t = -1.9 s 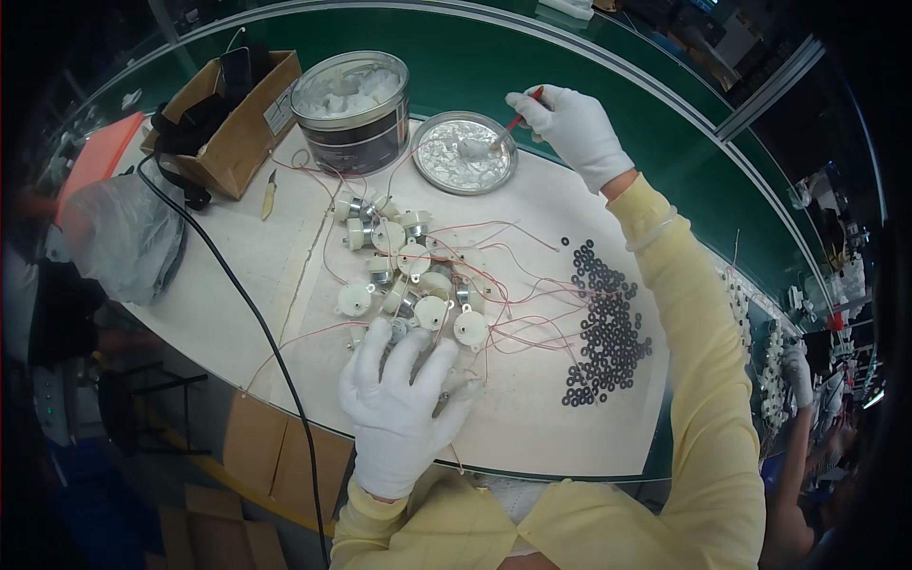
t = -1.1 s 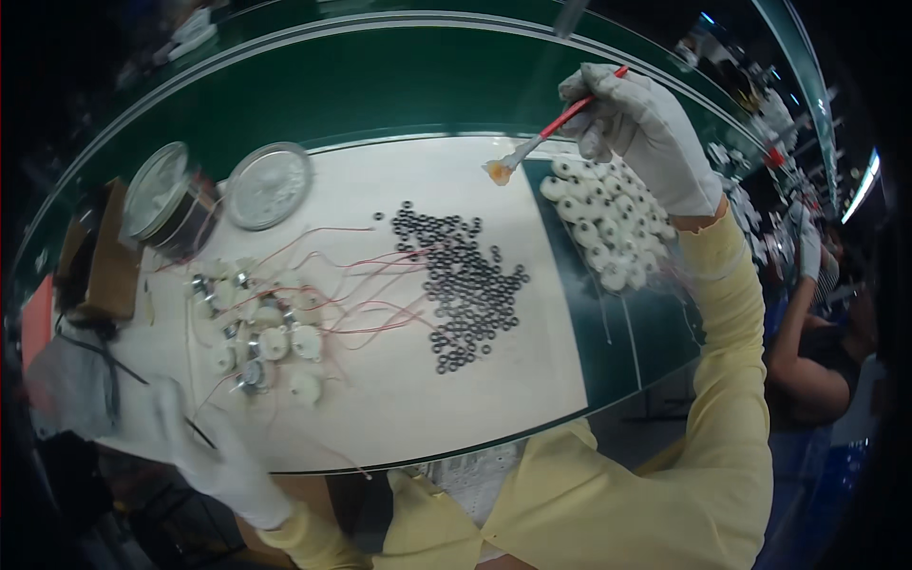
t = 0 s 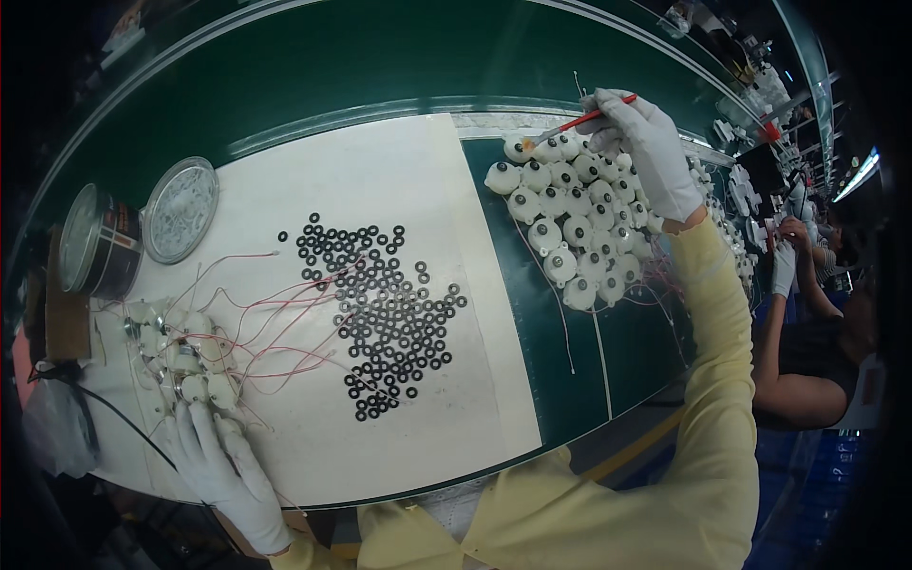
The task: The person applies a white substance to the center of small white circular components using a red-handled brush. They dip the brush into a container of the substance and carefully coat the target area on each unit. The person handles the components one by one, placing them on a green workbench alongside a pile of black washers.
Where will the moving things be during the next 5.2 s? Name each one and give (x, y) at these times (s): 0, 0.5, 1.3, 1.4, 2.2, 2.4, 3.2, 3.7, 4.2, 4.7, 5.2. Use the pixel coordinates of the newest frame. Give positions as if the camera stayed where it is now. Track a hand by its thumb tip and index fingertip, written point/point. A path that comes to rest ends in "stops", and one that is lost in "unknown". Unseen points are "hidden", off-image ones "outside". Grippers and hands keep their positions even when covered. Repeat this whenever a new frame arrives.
red-handled brush: (577, 121) (570, 120) (578, 130) (583, 128) (555, 141) (554, 143) (583, 139) (586, 149) (604, 151) (567, 157) (576, 182)
right hand: (604, 97)/(585, 98) (596, 96)/(578, 101) (602, 107)/(585, 110) (607, 106)/(590, 109) (580, 117)/(562, 123) (579, 118)/(562, 125) (614, 119)/(591, 121) (612, 128)/(592, 133) (631, 122)/(609, 134) (585, 119)/(567, 141) (603, 157)/(580, 159)

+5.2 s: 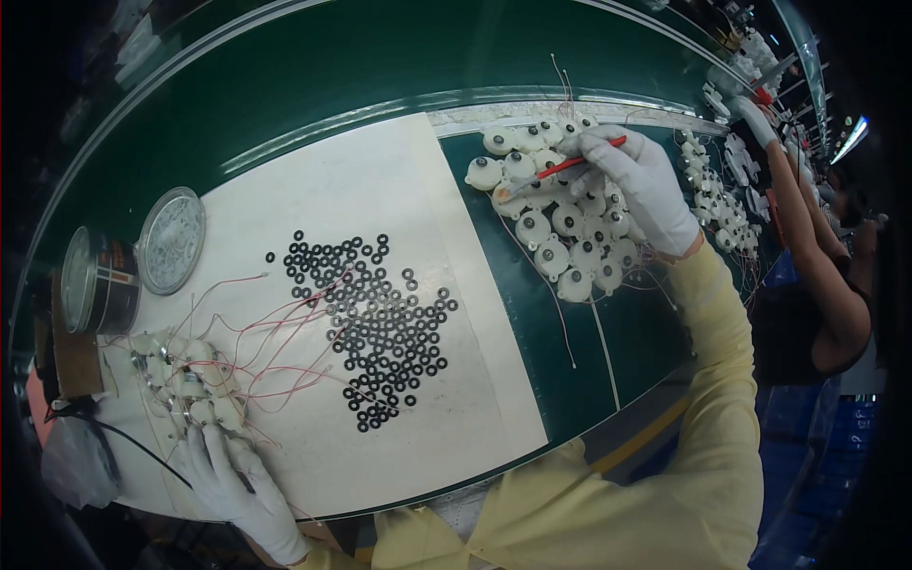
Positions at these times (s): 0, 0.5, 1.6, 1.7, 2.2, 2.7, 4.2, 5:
red-handled brush: (559, 168) (569, 166) (583, 202) (586, 201) (586, 202) (601, 235) (626, 242) (612, 290)
right hand: (583, 139)/(560, 143) (598, 142)/(575, 148) (612, 184)/(587, 182) (617, 184)/(593, 181) (615, 184)/(592, 183) (630, 216)/(608, 212) (658, 232)/(638, 224) (641, 328)/(630, 303)

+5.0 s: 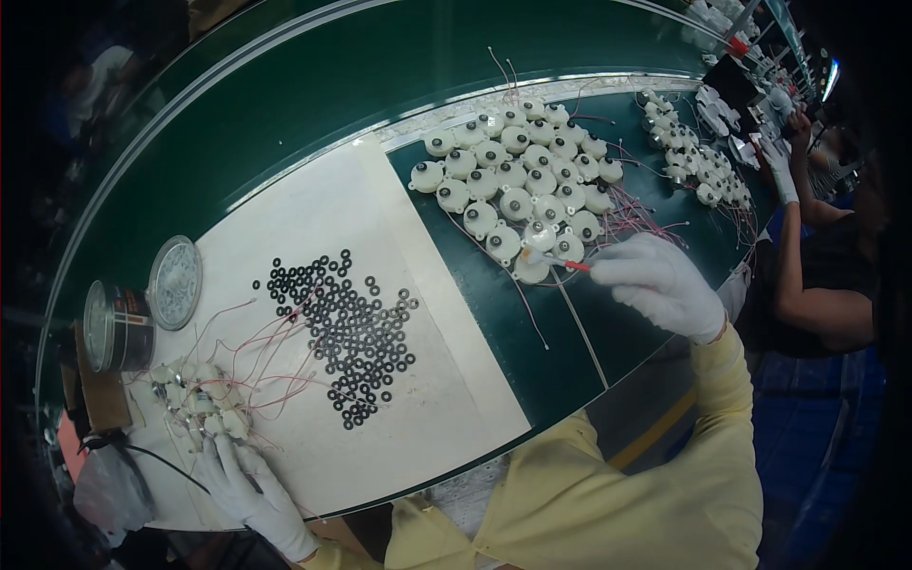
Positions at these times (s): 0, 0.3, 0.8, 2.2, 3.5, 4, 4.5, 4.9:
red-handled brush: (577, 266) (587, 270) (597, 248) (584, 238) (574, 216) (557, 226) (564, 225) (589, 224)
right hand: (617, 301)/(597, 276) (625, 306)/(604, 279) (630, 266)/(613, 249) (624, 241)/(608, 238) (610, 249)/(589, 224) (589, 259)/(571, 231) (595, 261)/(580, 233) (620, 256)/(603, 233)

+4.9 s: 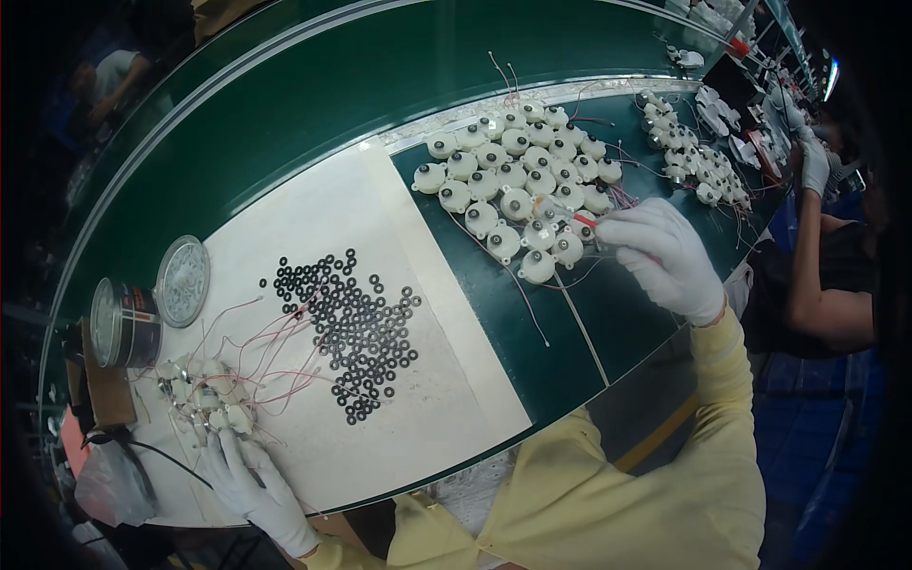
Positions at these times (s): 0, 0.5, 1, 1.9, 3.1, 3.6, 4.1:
red-handled brush: (589, 222) (531, 168) (526, 175) (536, 167) (520, 157) (524, 160) (528, 141)
right hand: (619, 253)/(602, 231) (576, 191)/(541, 167) (570, 198)/(543, 183) (587, 176)/(546, 163) (557, 144)/(535, 150) (563, 147)/(543, 153) (569, 133)/(548, 137)

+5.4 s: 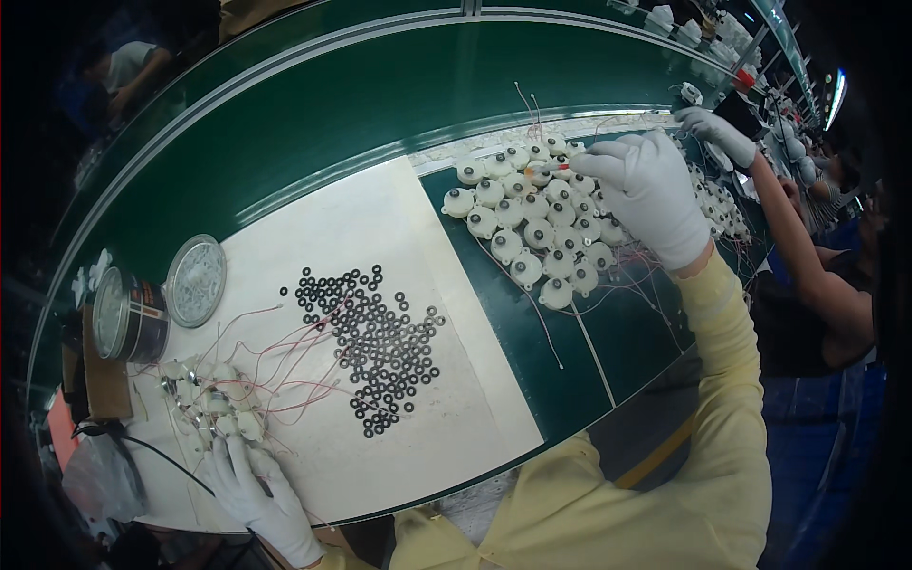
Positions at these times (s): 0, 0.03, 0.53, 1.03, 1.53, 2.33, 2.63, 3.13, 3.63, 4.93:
red-handled brush: (564, 165) (563, 162) (531, 149) (539, 155) (548, 142) (543, 140) (550, 149) (575, 190) (573, 195) (569, 199)
right hand: (604, 168)/(579, 165) (602, 164)/(577, 161) (567, 147)/(545, 145) (577, 157)/(554, 152) (579, 142)/(559, 137) (575, 144)/(557, 139) (583, 153)/(565, 146) (616, 191)/(589, 185) (615, 195)/(589, 190) (611, 211)/(587, 197)

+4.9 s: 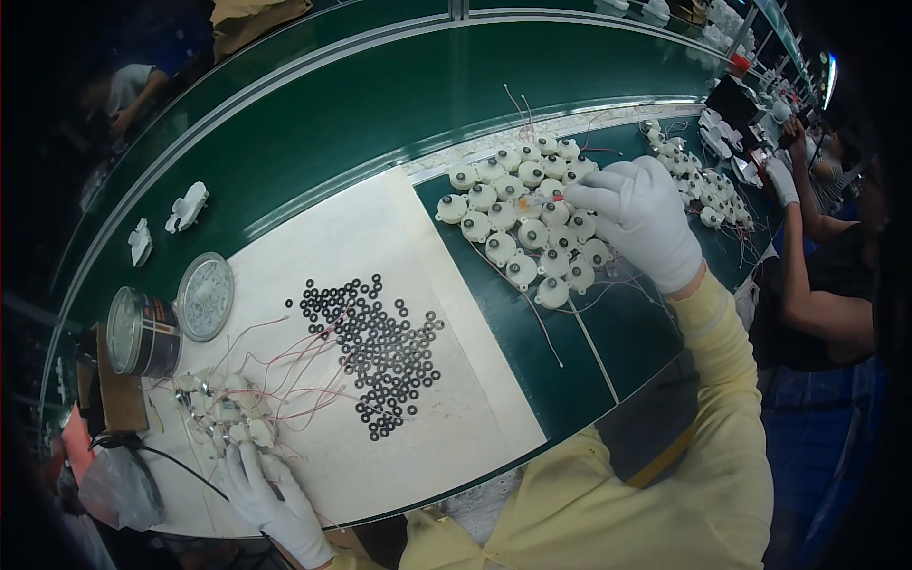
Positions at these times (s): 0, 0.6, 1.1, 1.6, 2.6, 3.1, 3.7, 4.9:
red-handled brush: (560, 198) (593, 201) (597, 201) (599, 201) (612, 235) (611, 238) (592, 251) (623, 271)
right hand: (604, 207)/(578, 195) (634, 204)/(609, 198) (636, 205)/(611, 201) (639, 206)/(614, 200) (655, 239)/(628, 232) (653, 242)/(628, 234) (636, 254)/(607, 246) (656, 279)/(636, 266)

